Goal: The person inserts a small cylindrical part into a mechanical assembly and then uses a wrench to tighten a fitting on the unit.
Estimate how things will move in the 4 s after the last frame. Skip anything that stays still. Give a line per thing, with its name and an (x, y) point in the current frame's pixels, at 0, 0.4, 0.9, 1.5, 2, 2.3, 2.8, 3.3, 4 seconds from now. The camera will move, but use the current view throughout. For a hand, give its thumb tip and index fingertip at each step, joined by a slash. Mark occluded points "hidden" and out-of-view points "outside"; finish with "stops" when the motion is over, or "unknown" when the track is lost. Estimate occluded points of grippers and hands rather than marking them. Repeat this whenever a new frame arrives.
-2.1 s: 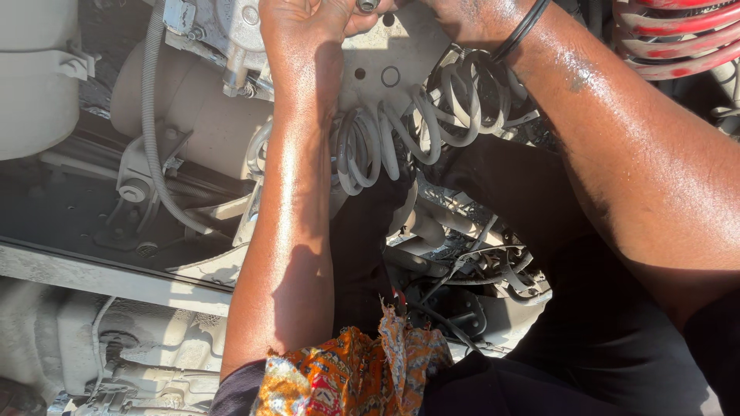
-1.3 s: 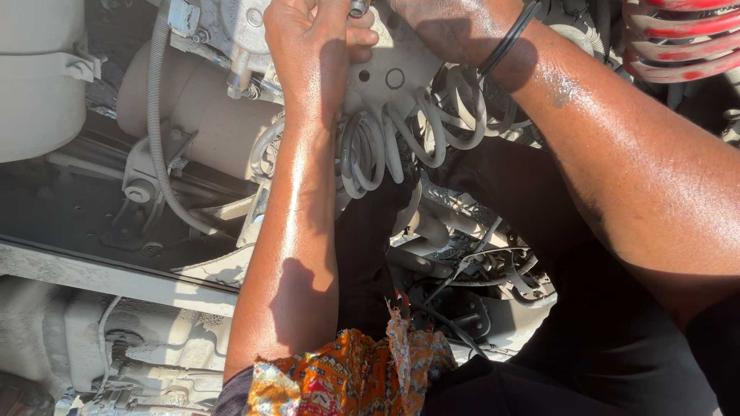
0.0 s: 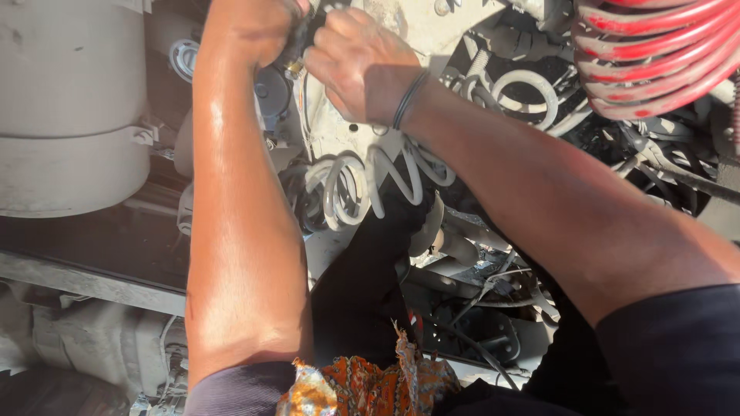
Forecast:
grey hose with brass end fitting: (297, 55) (285, 7) outside outside outside outside outside outside outside
left hand: (298, 3)/(289, 11) outside outside outside outside outside (314, 0)/outside (287, 23)/(286, 21) (301, 32)/(283, 23)
right hand: (334, 75)/(329, 69) (332, 86)/(326, 72) (322, 98)/(319, 82) (321, 93)/(327, 82) (323, 100)/(324, 82) (324, 97)/(328, 82) (322, 91)/(325, 76) (325, 93)/(326, 69) (325, 90)/(327, 69)

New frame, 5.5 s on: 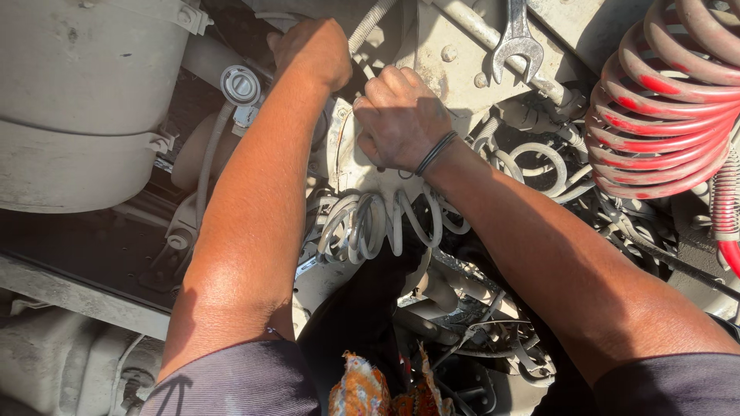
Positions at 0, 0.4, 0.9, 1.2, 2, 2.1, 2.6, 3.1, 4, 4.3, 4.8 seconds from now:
grey hose with brass end fitting: (361, 32) (366, 29) (366, 32) (369, 27) (368, 27) (367, 29) (373, 23) (370, 28) (370, 29) (369, 31) (371, 25)
left hand: (332, 78)/(330, 66) (343, 72)/(332, 63) (332, 83)/(332, 72) (350, 71)/(332, 51) (338, 81)/(332, 65) (345, 80)/(326, 62) (346, 67)/(332, 61) (349, 77)/(327, 60) (360, 62)/(338, 58) (356, 67)/(331, 56) (345, 62)/(334, 64)

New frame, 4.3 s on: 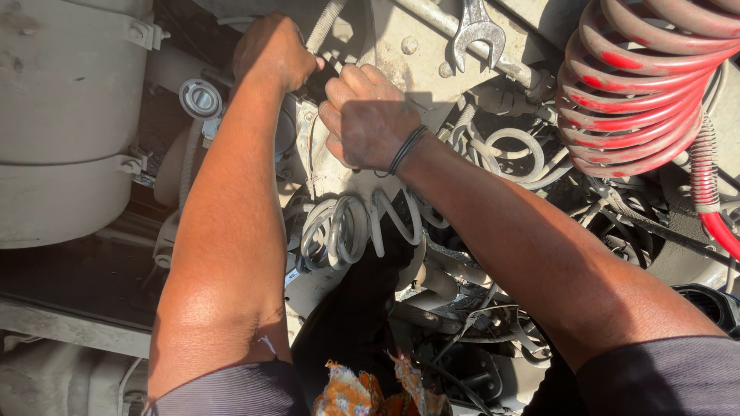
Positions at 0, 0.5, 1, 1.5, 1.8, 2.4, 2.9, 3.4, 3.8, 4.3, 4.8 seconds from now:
grey hose with brass end fitting: (321, 30) (325, 23) (320, 26) (320, 38) (320, 38) (322, 13) (327, 17) (325, 14) (322, 17) (324, 15) (328, 20)
left hand: (320, 68)/(293, 60) (309, 64)/(298, 67) (293, 87)/(287, 75) (203, 60)/(185, 83) (205, 70)/(195, 92) (195, 63)/(175, 72) (199, 65)/(185, 79) (199, 62)/(189, 76) (200, 63)/(191, 79) (202, 63)/(196, 81) (203, 65)/(196, 83)
right hand: (333, 139)/(339, 118) (335, 132)/(346, 124) (333, 138)/(339, 116) (336, 133)/(342, 116) (321, 117)/(326, 100) (298, 73)/(303, 76) (306, 78)/(311, 78) (300, 74)/(307, 82) (291, 69)/(299, 74) (295, 68)/(305, 68) (304, 75)/(307, 74)

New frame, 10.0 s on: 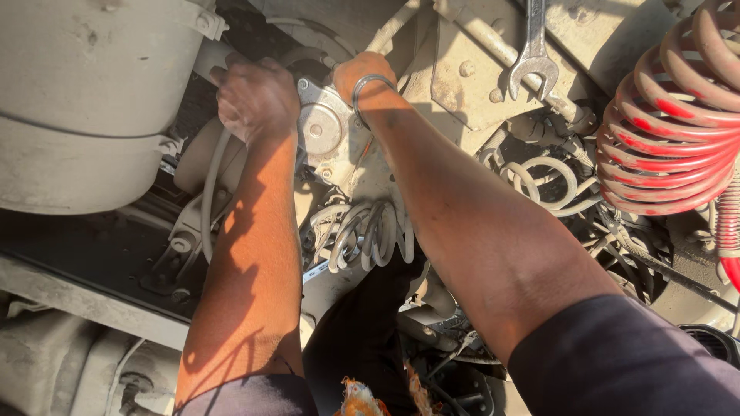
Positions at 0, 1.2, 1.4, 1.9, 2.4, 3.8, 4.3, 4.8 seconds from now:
grey hose with brass end fitting: (387, 32) (384, 32) (385, 33) (385, 35) (385, 34) (384, 35) (381, 51) (381, 51)
large steel open-end wrench: (535, 32) (535, 32) (535, 32) (535, 32) (535, 32) (535, 32) (541, 24) (549, 13)

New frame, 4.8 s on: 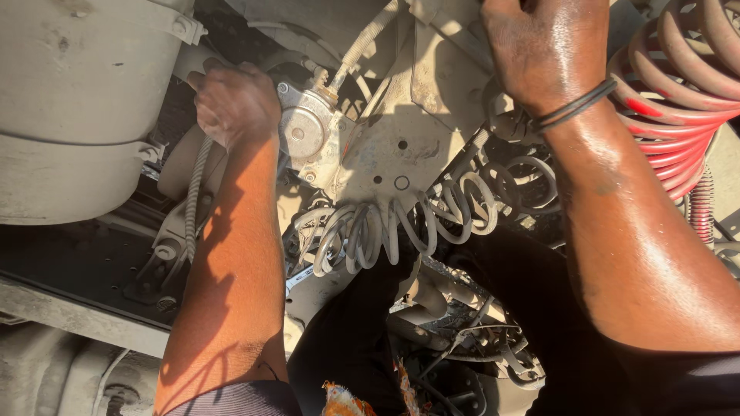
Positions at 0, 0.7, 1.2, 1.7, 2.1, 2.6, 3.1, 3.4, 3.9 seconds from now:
large steel open-end wrench: (528, 5) (390, 82) (381, 120) (361, 113) (304, 66) (346, 50) (380, 133) (370, 115) (324, 64)
right hand: (481, 16)/(491, 10) (359, 102)/(370, 84) (379, 130)/(359, 113) (357, 118)/(333, 104) (312, 85)/(322, 69) (329, 78)/(330, 71) (376, 145)/(359, 122) (355, 112)/(347, 104) (289, 43)/(305, 42)

